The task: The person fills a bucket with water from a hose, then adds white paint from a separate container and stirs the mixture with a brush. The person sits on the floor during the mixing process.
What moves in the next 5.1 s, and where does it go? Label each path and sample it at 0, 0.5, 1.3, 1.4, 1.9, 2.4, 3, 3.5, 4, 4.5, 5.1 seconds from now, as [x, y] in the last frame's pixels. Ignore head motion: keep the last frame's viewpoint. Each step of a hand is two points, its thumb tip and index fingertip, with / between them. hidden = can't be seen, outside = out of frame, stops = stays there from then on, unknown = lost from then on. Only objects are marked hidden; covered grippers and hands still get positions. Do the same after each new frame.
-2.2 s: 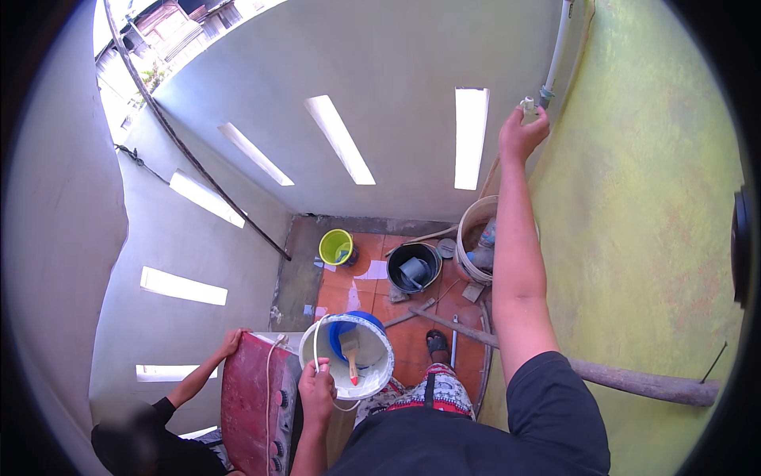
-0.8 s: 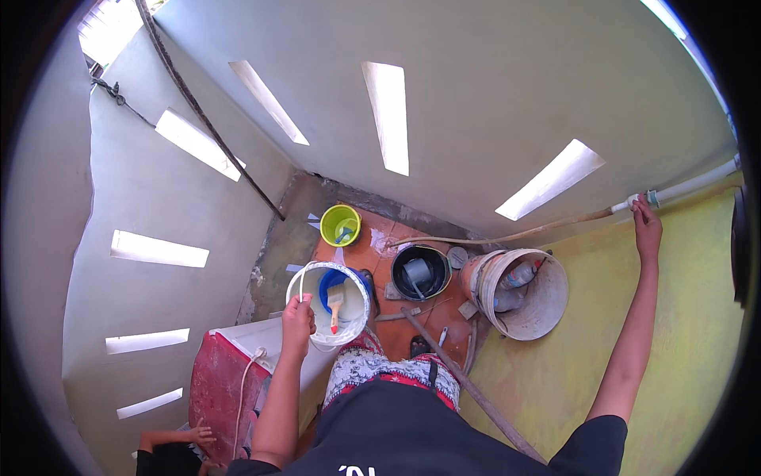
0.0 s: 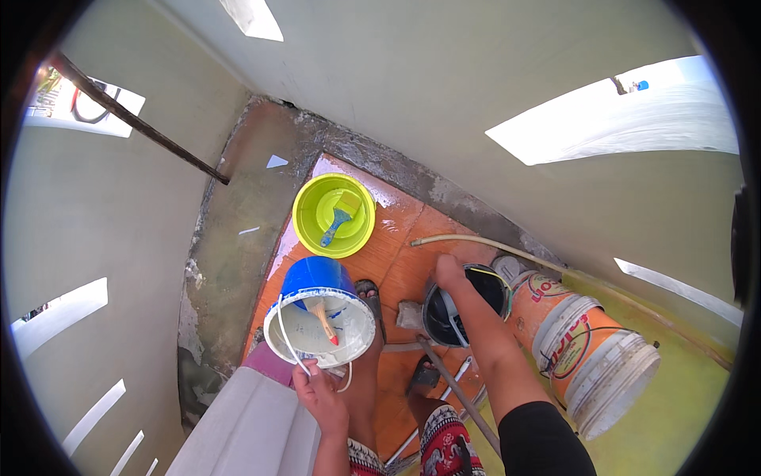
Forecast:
blue bucket coated with white paint: [319, 315] [333, 306] [363, 325] [367, 328] [372, 339] [367, 352] [364, 349] [370, 343] [365, 341] [358, 339] [333, 344]
wooden paintbrush with red tip: [322, 317] [334, 307] [361, 321] [366, 326] [367, 339] [361, 349] [358, 346] [368, 343] [361, 337] [353, 334] [324, 339]
beige water hose: [561, 269] [543, 261] [565, 292] [578, 295] [595, 303] [602, 302] [596, 300] [594, 299] [589, 297] [597, 294] [580, 275]
left hand: [312, 366]/[317, 362] [329, 356]/[331, 352] [352, 350]/[362, 346] [354, 347]/[363, 345] [368, 368]/[380, 363] [358, 379]/[372, 372] [350, 375]/[365, 368] [354, 370]/[369, 363] [351, 365]/[367, 359] [340, 363]/[355, 358] [313, 380]/[337, 371]
right hand: [435, 265]/[436, 261] [426, 240]/[427, 238] [426, 299]/[415, 286] [432, 310]/[420, 295] [431, 363]/[425, 343] [428, 383]/[422, 361] [422, 379]/[417, 357] [427, 381]/[419, 358] [426, 372]/[419, 350] [460, 300]/[459, 275] [450, 242]/[453, 228]

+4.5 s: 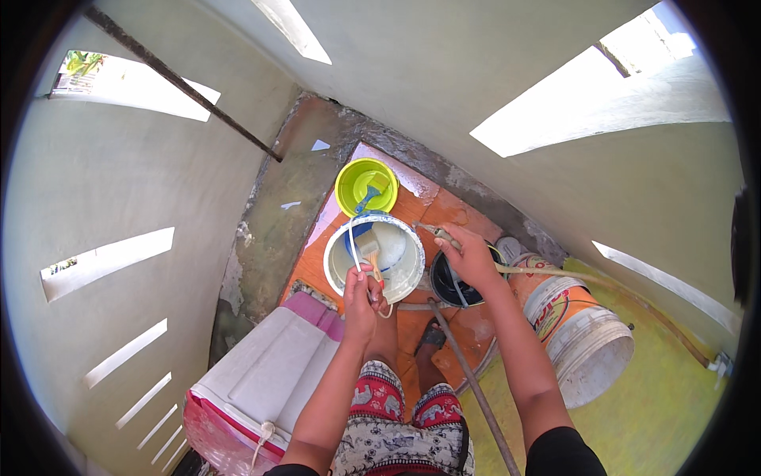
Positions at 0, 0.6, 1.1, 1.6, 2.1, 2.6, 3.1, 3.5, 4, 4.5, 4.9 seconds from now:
blue bucket coated with white paint: [373, 258] [357, 257] [378, 259] [440, 284] [448, 294] [436, 294] [432, 280] [438, 279] [466, 284] [469, 273] [459, 268]
wooden paintbrush with red tip: [371, 255] [353, 253] [384, 264] [428, 270] [429, 275] [462, 293] [462, 291] [458, 264] [436, 283] [456, 282] [459, 265]
left hand: [360, 273]/[370, 271] [343, 277]/[358, 275] [389, 291]/[399, 287] [463, 313]/[472, 308] [476, 325]/[483, 323] [455, 321]/[464, 319] [385, 300]/[381, 271] [390, 296]/[390, 256] [413, 299]/[414, 262] [417, 296]/[421, 263] [407, 292]/[411, 262]
right hand: [441, 242]/[442, 227] [446, 210]/[450, 201] [380, 288]/[393, 271] [434, 284]/[437, 276] [430, 288]/[437, 283] [470, 293]/[477, 291] [474, 292]/[479, 288] [458, 281]/[464, 262] [439, 291]/[439, 279] [459, 289]/[460, 281] [463, 273]/[463, 265]

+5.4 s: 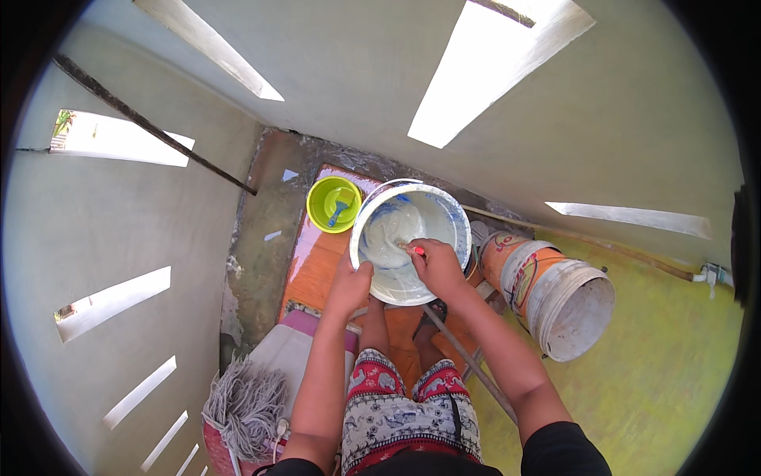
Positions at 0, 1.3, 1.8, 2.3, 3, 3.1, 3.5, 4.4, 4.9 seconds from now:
wooden paintbrush with red tip: [409, 248] [414, 240] [413, 232] [402, 219] [382, 240] [383, 237] [402, 245] [382, 234] [399, 250]
left hand: [368, 271]/[368, 246] [365, 270]/[369, 249] [362, 268]/[366, 246] [363, 267]/[357, 234] [363, 266]/[353, 231] [362, 264]/[353, 230] [359, 259]/[360, 232] [366, 262]/[356, 229] [355, 255]/[358, 237]
right hand: [412, 251]/[410, 245] [415, 244]/[414, 238] [415, 238]/[415, 232] [402, 225]/[405, 216] [393, 254]/[396, 252] [395, 250]/[398, 248] [413, 259]/[415, 256] [394, 244]/[395, 244] [413, 265]/[413, 266]

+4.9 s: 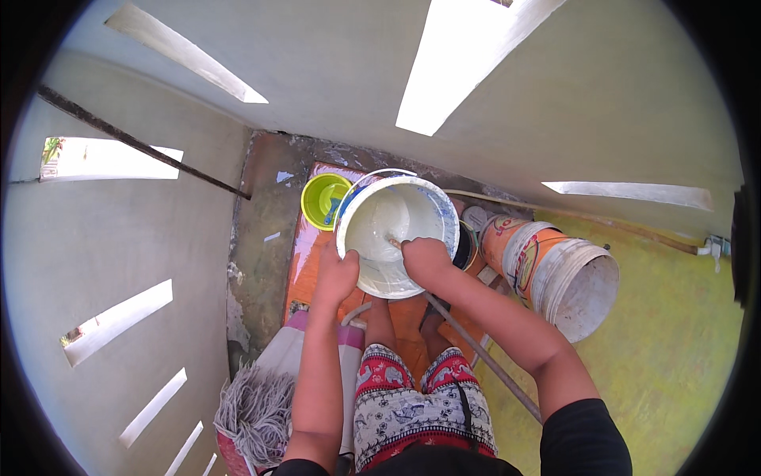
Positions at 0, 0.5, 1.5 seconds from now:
blue bucket coated with white paint: [397, 237] [402, 239] [419, 264]
wooden paintbrush with red tip: [396, 243] [392, 207] [418, 273]
left hand: [351, 252]/[352, 233] [353, 254]/[359, 241] [378, 275]/[376, 255]
right hand: [412, 256]/[411, 258] [403, 222]/[404, 220] [428, 279]/[429, 280]

